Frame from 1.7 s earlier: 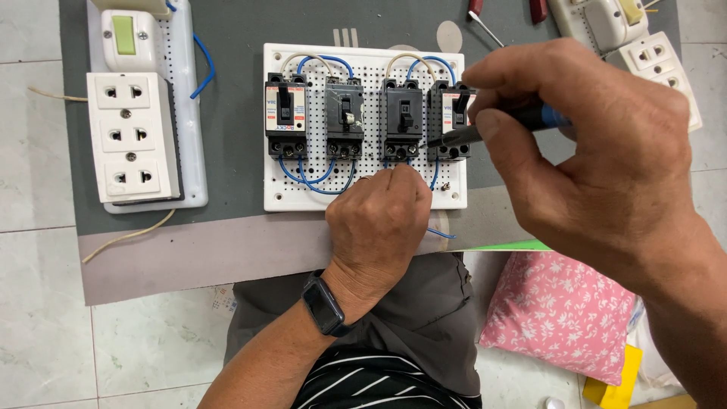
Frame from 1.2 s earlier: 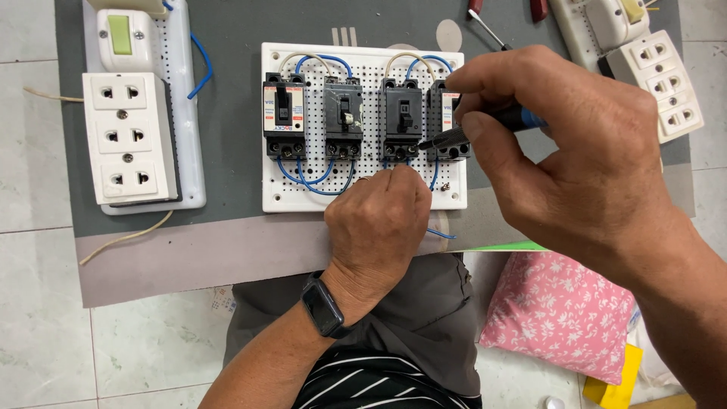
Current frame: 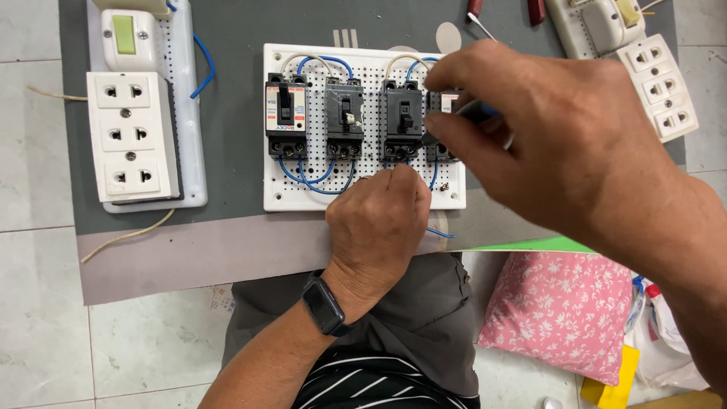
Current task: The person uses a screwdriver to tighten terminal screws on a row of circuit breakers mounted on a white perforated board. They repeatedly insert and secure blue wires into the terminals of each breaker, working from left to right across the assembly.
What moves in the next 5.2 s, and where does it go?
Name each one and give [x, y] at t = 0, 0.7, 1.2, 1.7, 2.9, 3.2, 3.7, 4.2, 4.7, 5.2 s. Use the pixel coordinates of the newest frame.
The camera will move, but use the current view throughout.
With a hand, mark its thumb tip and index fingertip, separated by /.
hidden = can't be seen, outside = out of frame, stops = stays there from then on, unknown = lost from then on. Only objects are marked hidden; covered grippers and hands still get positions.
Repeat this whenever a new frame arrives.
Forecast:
black screwdriver with blue cap: [463, 117] [444, 102] [448, 106] [454, 114] [456, 121] [453, 126] [454, 114] [451, 119] [426, 123] [432, 105]
right hand: [442, 110]/[445, 87] [409, 88]/[429, 83] [434, 94]/[424, 78] [429, 114]/[507, 91] [439, 133]/[482, 94] [447, 135]/[485, 93] [428, 135]/[482, 98] [425, 123]/[495, 101] [417, 134]/[479, 106] [422, 111]/[455, 95]

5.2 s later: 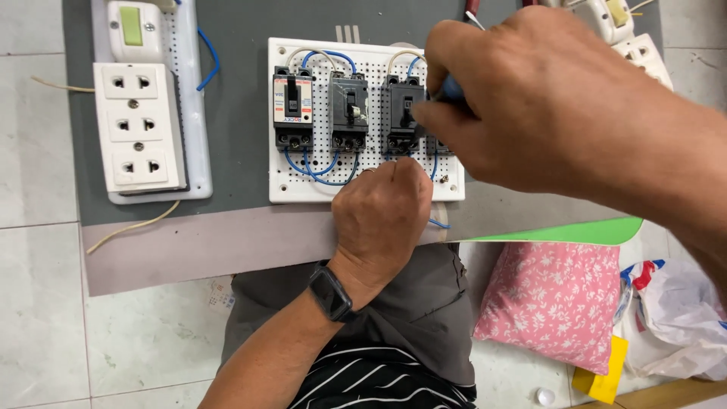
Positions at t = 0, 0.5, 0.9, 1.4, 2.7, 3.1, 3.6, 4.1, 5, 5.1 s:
black screwdriver with blue cap: [443, 97] [537, 162] [521, 162] [508, 155] [492, 150] [503, 151] [495, 155] [510, 159] [550, 177] [546, 178]
short blue wire: [434, 222] [426, 197] [420, 196] [418, 197] [416, 197] [435, 192] [430, 190] [413, 177] [422, 173] [424, 174]
left hand: [402, 163]/[402, 181] [449, 219]/[450, 205] [451, 204]/[438, 216] [449, 203]/[443, 202] [436, 193]/[429, 198] [431, 194]/[428, 199] [424, 193]/[424, 203] [423, 191]/[424, 208] [431, 190]/[434, 207] [434, 190]/[436, 208]
right hand: [433, 103]/[465, 87] [558, 126]/[575, 154] [542, 130]/[559, 154] [503, 128]/[514, 123] [492, 135]/[473, 109] [477, 144]/[489, 122] [476, 148]/[489, 104] [514, 156]/[490, 120] [555, 170]/[571, 175] [550, 172]/[565, 179]

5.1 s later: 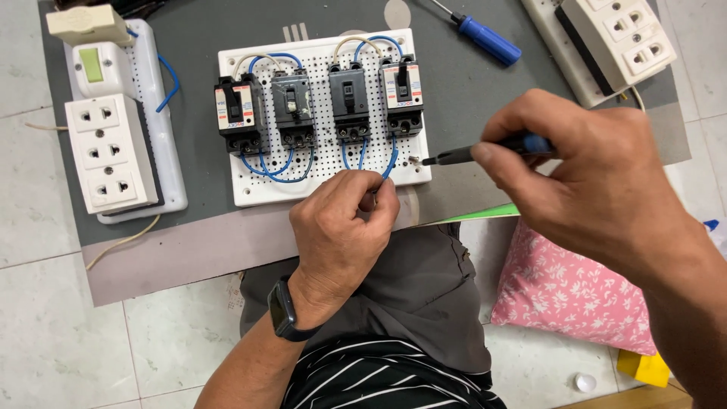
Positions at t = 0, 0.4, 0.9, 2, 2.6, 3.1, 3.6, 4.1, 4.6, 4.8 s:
black screwdriver with blue cap: [477, 152] [516, 121] [513, 102] [538, 127] [552, 87] [495, 82] [448, 59] [449, 71] [440, 74] [437, 74]
short blue wire: [361, 166] [368, 162] [371, 157] [371, 150] [372, 145] [371, 145] stops
small metal terminal screw: [413, 161] [426, 134] [419, 122] [419, 120] [419, 120] [417, 116] [413, 117] stops
left hand: [376, 181]/[378, 198] [398, 170]/[393, 195] [404, 166]/[400, 195] [401, 159]/[402, 184] [405, 146]/[405, 179] [404, 145]/[405, 180] [402, 146]/[402, 185] stops
right hand: [481, 145]/[496, 151] [529, 101]/[539, 113] [518, 91]/[532, 96] [549, 136]/[566, 127] [549, 63]/[606, 16] [493, 67]/[497, 26] [426, 64]/[458, 42] [427, 59]/[516, 27] [438, 47]/[497, 44] [433, 67]/[493, 49]

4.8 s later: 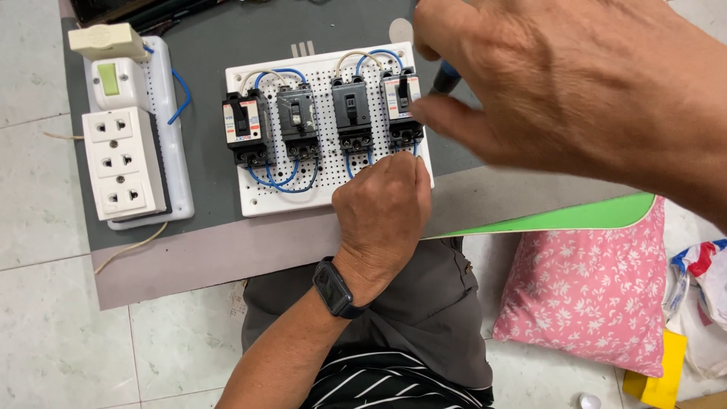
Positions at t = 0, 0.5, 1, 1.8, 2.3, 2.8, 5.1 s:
black screwdriver with blue cap: [437, 90] [445, 90] [445, 89] [461, 86] [463, 86] [435, 90] hidden
left hand: [405, 156]/[403, 195] [397, 158]/[401, 189] [389, 161]/[397, 197] [388, 160]/[399, 192] [386, 162]/[399, 192] [388, 160]/[398, 194] [413, 176]/[422, 187]
right hand: [433, 83]/[491, 67] [436, 84]/[471, 49] [429, 87]/[474, 60] [456, 81]/[501, 65] [464, 79]/[490, 65] [429, 90]/[463, 65] unknown

